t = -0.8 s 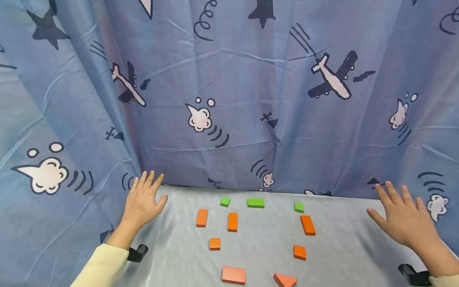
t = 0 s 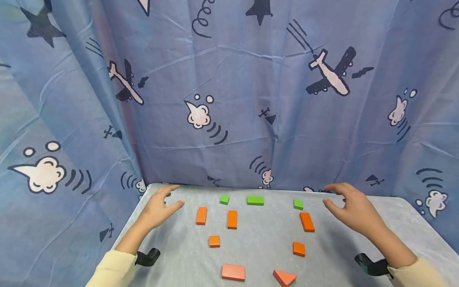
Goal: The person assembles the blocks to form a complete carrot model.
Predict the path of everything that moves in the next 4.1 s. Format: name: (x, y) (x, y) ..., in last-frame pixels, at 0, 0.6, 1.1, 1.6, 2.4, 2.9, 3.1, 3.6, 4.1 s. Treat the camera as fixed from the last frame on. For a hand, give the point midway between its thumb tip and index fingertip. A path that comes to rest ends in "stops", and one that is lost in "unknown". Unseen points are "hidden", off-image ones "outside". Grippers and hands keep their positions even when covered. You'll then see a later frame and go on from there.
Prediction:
orange rectangular block: (202, 215) (202, 215) (202, 215) (202, 215) (202, 215) (202, 215) (202, 215) (203, 214) (217, 216)
orange rectangular block: (232, 219) (232, 219) (232, 219) (232, 219) (232, 219) (233, 218) (236, 219) (246, 221) (246, 221)
left hand: (189, 193) (201, 203) (209, 211) (210, 213) (210, 215) (210, 215) (211, 215) (212, 215) (225, 215)
right hand: (330, 195) (276, 201) (248, 211) (239, 218) (240, 221) (240, 220) (243, 219) (252, 221) (253, 221)

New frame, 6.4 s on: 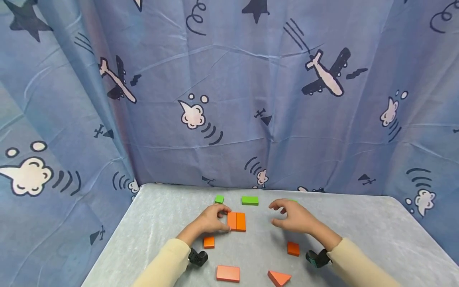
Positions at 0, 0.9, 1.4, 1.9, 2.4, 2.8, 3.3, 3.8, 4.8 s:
orange rectangular block: (301, 221) (301, 221) (300, 221) (292, 219) (268, 217) (254, 221) (251, 222) stops
right hand: (278, 214) (306, 224) (306, 222) (297, 221) (273, 218) (259, 222) (256, 223) (255, 222) (258, 201)

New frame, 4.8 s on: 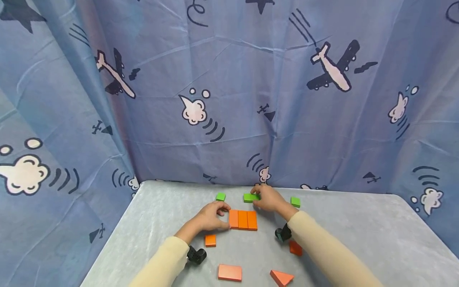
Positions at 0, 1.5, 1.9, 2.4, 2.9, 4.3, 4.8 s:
green rectangular block: (251, 198) (242, 205) stops
right hand: (260, 199) (253, 205) (252, 207) (252, 207) (252, 207) (276, 203) (295, 202)

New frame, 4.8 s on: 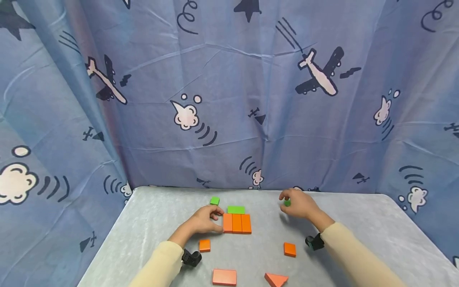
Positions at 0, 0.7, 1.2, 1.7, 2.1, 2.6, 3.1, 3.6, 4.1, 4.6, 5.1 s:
small green square block: (288, 203) (287, 203) (288, 203) (271, 202) (256, 201) (249, 203) stops
left hand: (232, 222) (231, 221) (232, 221) (232, 222) (231, 221) (231, 221) (231, 221) (231, 221) (226, 205) (222, 200) (222, 200)
right hand: (287, 204) (293, 204) (296, 204) (279, 202) (264, 202) (256, 204) (256, 205) (256, 204) (259, 213) (256, 222) (255, 223)

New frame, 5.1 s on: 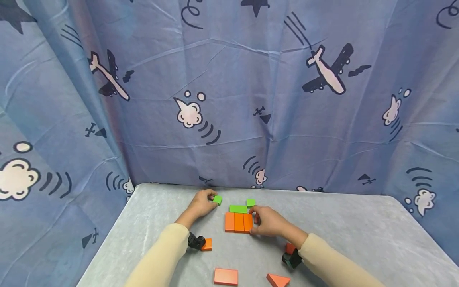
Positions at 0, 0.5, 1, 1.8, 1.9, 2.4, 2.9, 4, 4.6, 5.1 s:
small green square block: (217, 199) (223, 199) (226, 200) stops
small orange square block: (207, 244) (207, 244) (207, 244) (207, 244) (207, 244) (207, 244) (207, 244) (232, 237) stops
left hand: (225, 199) (230, 199) (233, 200) (233, 201) (232, 200) (225, 217) (217, 244) (239, 237) stops

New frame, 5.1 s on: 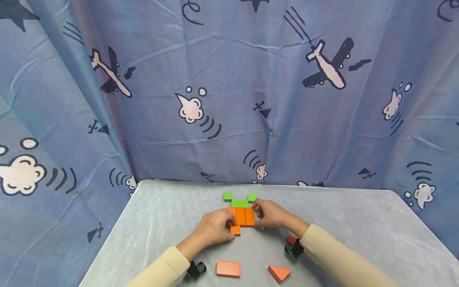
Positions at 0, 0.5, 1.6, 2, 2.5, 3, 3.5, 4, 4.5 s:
small orange square block: (291, 241) (291, 241) (293, 243) (292, 242) (281, 237) (254, 230) (247, 229) stops
right hand: (261, 217) (263, 215) (299, 245) (300, 246) (288, 239) (262, 230) (255, 229) stops

